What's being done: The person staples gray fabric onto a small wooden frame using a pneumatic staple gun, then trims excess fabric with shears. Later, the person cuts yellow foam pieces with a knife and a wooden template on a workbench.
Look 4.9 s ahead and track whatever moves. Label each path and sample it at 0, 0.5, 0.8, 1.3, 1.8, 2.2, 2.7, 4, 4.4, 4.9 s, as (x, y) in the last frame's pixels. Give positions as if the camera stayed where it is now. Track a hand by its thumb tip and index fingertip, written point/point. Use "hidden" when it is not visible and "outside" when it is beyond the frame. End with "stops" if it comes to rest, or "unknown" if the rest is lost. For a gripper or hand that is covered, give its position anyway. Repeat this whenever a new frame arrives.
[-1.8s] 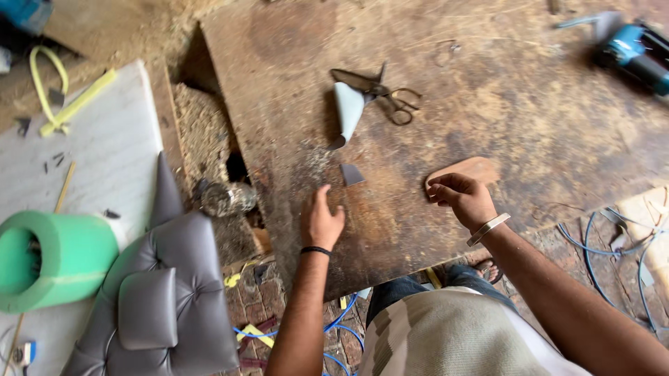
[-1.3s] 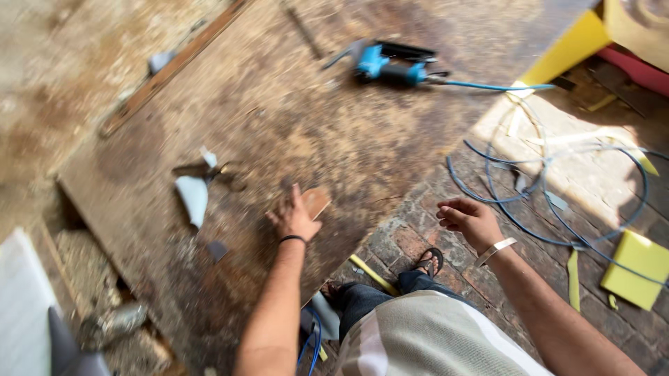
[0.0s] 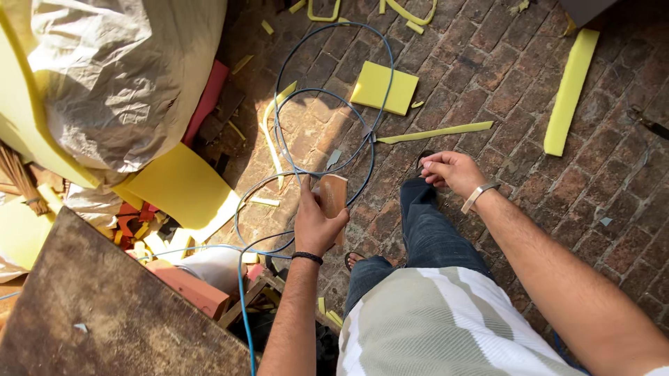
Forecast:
rounded wooden template: (333, 204) (401, 98) (394, 113) (376, 113) (375, 116) (355, 130) outside outside outside outside
yellow foam sheet: (384, 88) (384, 88) (384, 88) (386, 89) (413, 55) (369, 75) (344, 294) outside stops
left hand: (344, 211)/(304, 176) (415, 91)/(382, 70) (401, 104)/(376, 96) (379, 108)/(360, 104) (374, 109)/(350, 110) (364, 121)/(313, 127) outside outside outside outside
right hand: (428, 163)/(423, 164) (453, 111)/(451, 113) (423, 117)/(425, 119) (395, 108)/(407, 110) (416, 67)/(425, 69) (396, 83)/(398, 76) (369, 267)/(351, 262) outside outside outside

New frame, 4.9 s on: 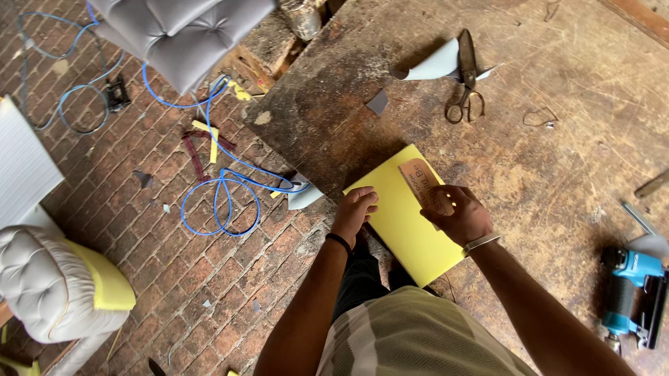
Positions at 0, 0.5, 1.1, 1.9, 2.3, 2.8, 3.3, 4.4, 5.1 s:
rounded wooden template: (425, 188) (427, 187) (446, 191) (454, 191) (448, 195) (435, 195) stops
long steel knife blade: (652, 184) (652, 184) (652, 184) outside (615, 196) (448, 191) (408, 189) (493, 291) (404, 186)
left hand: (372, 193)/(371, 190) (390, 202)/(389, 199) (447, 224)/(429, 180) (450, 225)/(433, 176) (447, 225)/(430, 178) (426, 237)/(391, 188) (425, 243)/(393, 189) (424, 241)/(390, 188) (418, 246)/(390, 190)
right hand: (423, 213)/(437, 190) (421, 213)/(434, 189) (587, 205)/(613, 203) (610, 180)/(610, 174) (615, 198)/(596, 197) (471, 242)/(467, 229) (424, 216)/(418, 196) (545, 364)/(537, 337) (428, 221)/(422, 200)

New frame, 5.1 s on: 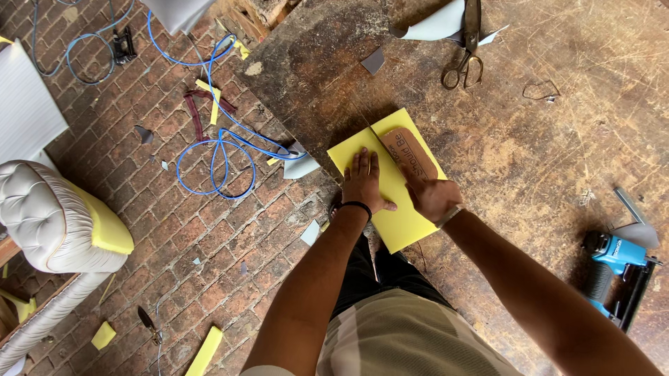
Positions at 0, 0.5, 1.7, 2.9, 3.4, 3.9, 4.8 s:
rounded wooden template: (409, 157) (409, 157) (409, 157) (446, 156) (432, 164) (428, 165) (427, 168)
yellow foam sheet: (394, 181) (394, 181) (394, 181) (433, 157) (425, 178) (426, 167) (426, 170)
long steel knife blade: (385, 146) (413, 193) hidden (471, 127) (536, 190) (492, 160) (473, 205)
left hand: (394, 211)/(372, 152) (394, 209)/(372, 151) (348, 204)/(347, 169) (434, 178)/(432, 147) (426, 156)/(397, 150) (432, 185)/(413, 155) (434, 184)/(413, 151)
right hand: (406, 185)/(402, 163) (443, 238)/(435, 219) (521, 270)/(515, 251) (473, 197)/(475, 181) (513, 243)/(515, 226) (476, 222)/(481, 206) (481, 248)/(477, 228)

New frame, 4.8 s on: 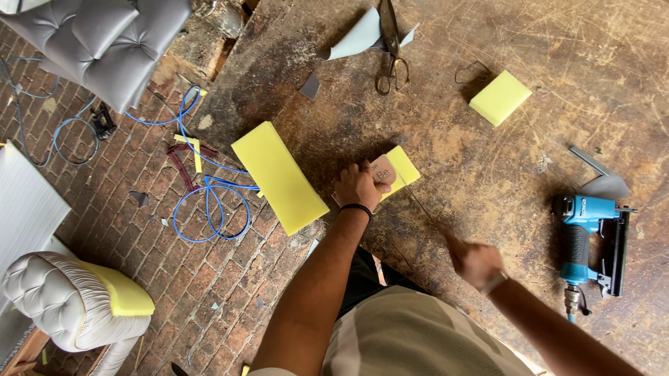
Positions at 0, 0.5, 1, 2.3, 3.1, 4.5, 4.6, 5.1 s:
rounded wooden template: (371, 178) (365, 203) (368, 201) (368, 205) (345, 178) (355, 168) (357, 171) (347, 172)
yellow foam sheet: (382, 175) (372, 199) (373, 196) (373, 208) (337, 171) (335, 158) (340, 163) (337, 164)
long steel knife blade: (418, 204) (425, 173) (363, 169) (390, 174) (354, 167) (360, 186) (355, 167) (358, 172)
left hand: (390, 188)/(363, 161) (353, 187)/(318, 178) (381, 225)/(356, 176) (365, 201)/(341, 170) (352, 182)/(339, 167) (347, 170)/(338, 160) (352, 175)/(343, 159) (346, 176)/(336, 165)
right hand: (446, 240)/(438, 221) (448, 219)/(443, 205) (394, 215)/(389, 198) (419, 220)/(415, 204) (405, 215)/(391, 219) (392, 232)/(381, 237) (392, 224)/(381, 228) (400, 226)/(391, 227)

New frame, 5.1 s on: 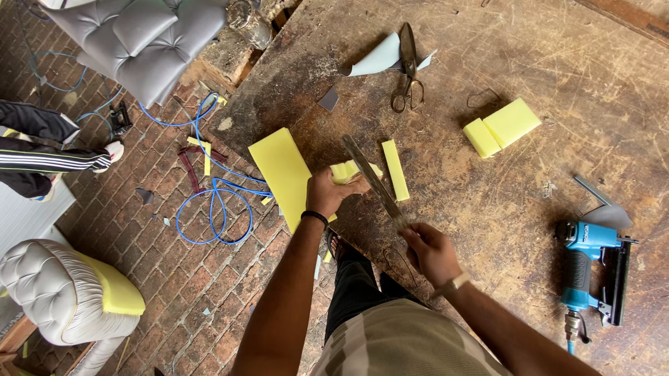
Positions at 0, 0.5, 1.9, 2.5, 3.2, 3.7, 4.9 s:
rounded wooden template: (361, 180) (376, 176) (374, 179) (363, 166) (367, 178) (363, 173) (372, 181)
yellow foam sheet: (352, 171) (360, 176) (372, 171) (360, 158) (366, 169) (362, 164) (373, 172)
long steel knife blade: (372, 180) (381, 183) (391, 184) (376, 168) (380, 146) (374, 151) (386, 206)
left hand: (359, 184)/(350, 173) (372, 187)/(360, 176) (367, 181)/(364, 161) (366, 173)/(359, 158) (362, 181)/(361, 163) stops
right hand: (410, 235)/(401, 235) (409, 237)/(401, 237) (404, 229)/(395, 233) (383, 223)/(375, 226) (380, 197)/(376, 200) (371, 208)/(366, 210) (379, 269)/(372, 268)

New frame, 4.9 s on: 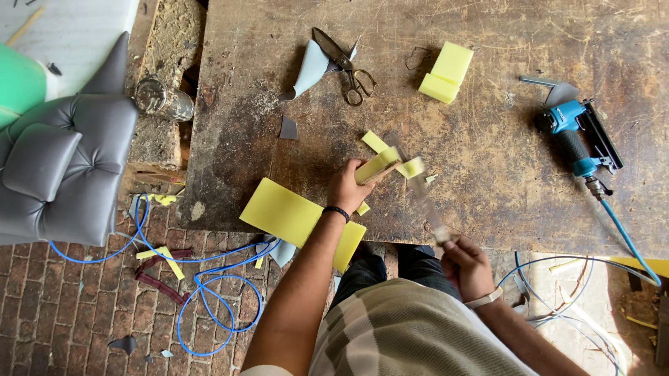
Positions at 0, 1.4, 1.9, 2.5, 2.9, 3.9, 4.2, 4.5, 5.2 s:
yellow foam sheet: (377, 165) (496, 226) (523, 234) (522, 236) (525, 235) (520, 238) stops
long steel knife blade: (416, 185) (558, 288) (536, 229) (532, 225) (499, 259) (516, 266) (518, 253) (522, 234) (495, 250)
left hand: (374, 181)/(364, 162) (501, 229)/(492, 195) (529, 229)/(540, 204) (530, 229)/(537, 203) (536, 232)/(537, 203) (529, 242)/(535, 226) (527, 241)/(532, 226) (528, 236)/(530, 223) (516, 237)/(510, 218)
right hand: (450, 241)/(442, 244) (527, 348)/(522, 342) (517, 279)/(506, 281) (503, 276)/(493, 283) (479, 305)/(468, 312) (488, 313)/(477, 316) (479, 299)/(468, 302) (475, 285)/(466, 288) (462, 294)/(452, 297)

